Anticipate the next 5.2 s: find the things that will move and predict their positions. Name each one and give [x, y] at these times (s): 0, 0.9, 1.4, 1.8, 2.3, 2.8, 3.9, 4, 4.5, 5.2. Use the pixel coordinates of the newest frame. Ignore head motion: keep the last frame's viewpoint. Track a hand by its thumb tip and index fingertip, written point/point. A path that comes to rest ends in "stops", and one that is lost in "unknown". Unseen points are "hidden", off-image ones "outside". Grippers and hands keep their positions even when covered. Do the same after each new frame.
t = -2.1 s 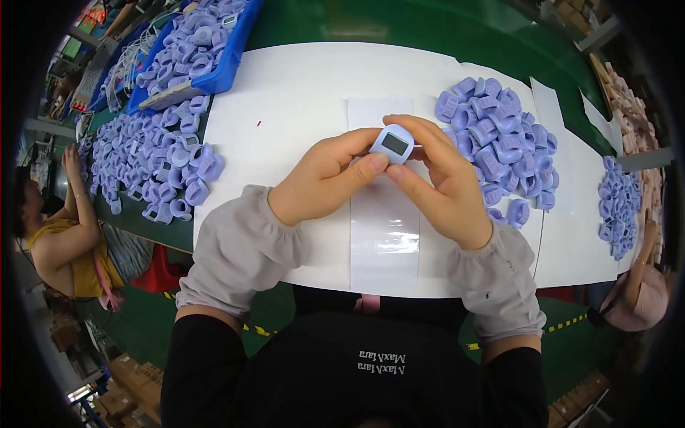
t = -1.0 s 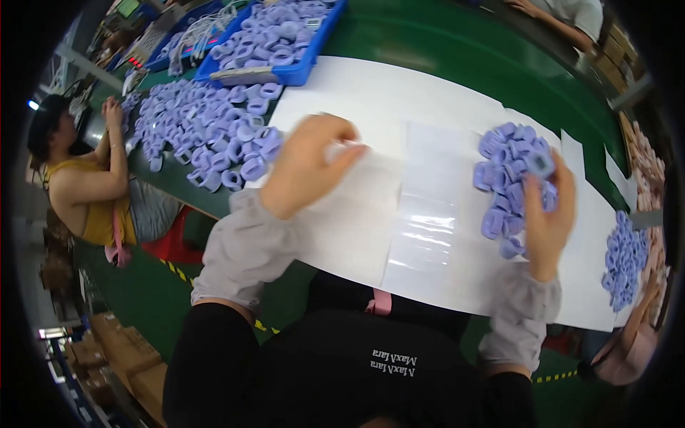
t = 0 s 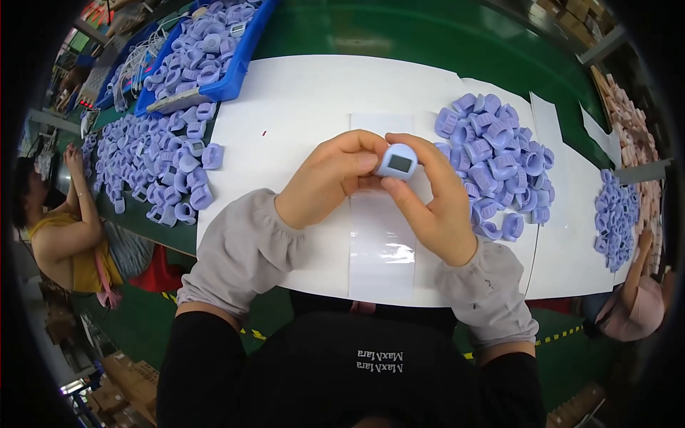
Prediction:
lavender finger counter: [398, 163] [370, 132] [358, 128] [367, 137] [392, 166] [392, 166] [400, 179] [435, 169] hidden hidden
lavender finger counter: [213, 156] [213, 156] [213, 156] [213, 156] [213, 156] [213, 156] [213, 156] [213, 156] [229, 148] [386, 155]
glossy sheet of screen films: [382, 208] [375, 199] [379, 191] [380, 195] [374, 207] stops
left hand: [374, 161]/[391, 141] [369, 153]/[377, 137] [372, 156]/[372, 130] [374, 166]/[379, 141] [386, 188]/[396, 161] [386, 189]/[397, 162] [385, 203]/[391, 181] [376, 205]/[376, 182] [233, 149]/[226, 139] [369, 155]/[392, 150]
right hand: [389, 190]/[389, 146] [390, 194]/[391, 176] [402, 174]/[397, 156] [396, 179]/[396, 169] [403, 183]/[407, 176] [403, 180]/[408, 175] [407, 184]/[402, 155] [436, 175]/[438, 148] [460, 162]/[466, 125] [385, 187]/[392, 140]

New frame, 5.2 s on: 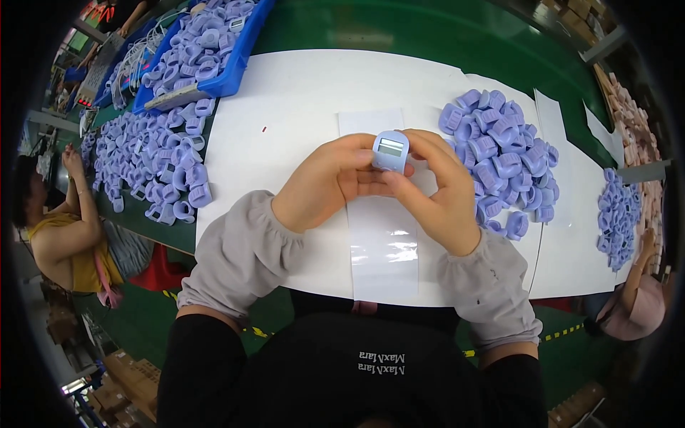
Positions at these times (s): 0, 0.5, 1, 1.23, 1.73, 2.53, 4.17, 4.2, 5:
lavender finger counter: [390, 152] [382, 141] [361, 119] [374, 127] [377, 134] [372, 133] [403, 168] stops
glossy sheet of screen films: [382, 207] [382, 207] [375, 199] [375, 200] [381, 194] [371, 198] [387, 221] stops
left hand: [373, 151]/[396, 147] [373, 158]/[390, 142] [361, 128]/[374, 127] [370, 139]/[381, 131] [379, 162]/[382, 133] [371, 162]/[370, 129] [395, 193]/[396, 167] [395, 193]/[396, 167] [394, 200]/[395, 171]
right hand: [389, 184]/[395, 137] [418, 201]/[414, 178] [396, 194]/[392, 174] [392, 187]/[389, 168] [396, 179]/[395, 144] [411, 176]/[406, 162] [414, 184]/[419, 179] [414, 184]/[420, 179] [408, 183]/[412, 169]

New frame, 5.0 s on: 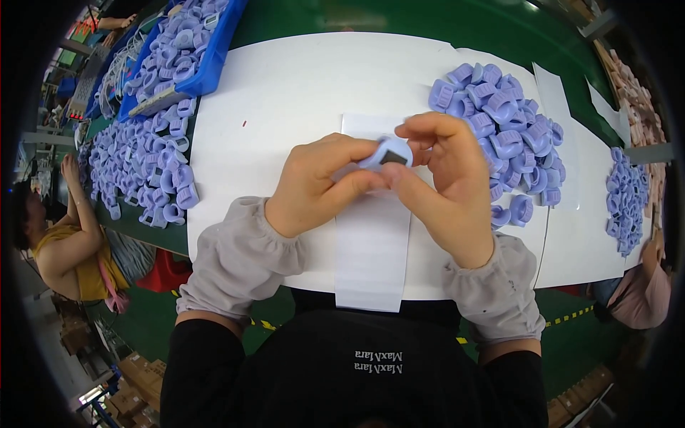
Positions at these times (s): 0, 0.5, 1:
lavender finger counter: [390, 155] [535, 128] hidden
left hand: [382, 189]/[382, 157] [419, 339]/[468, 319] outside
right hand: [395, 169]/[398, 154] [518, 127]/[530, 103] [506, 131]/[513, 100]

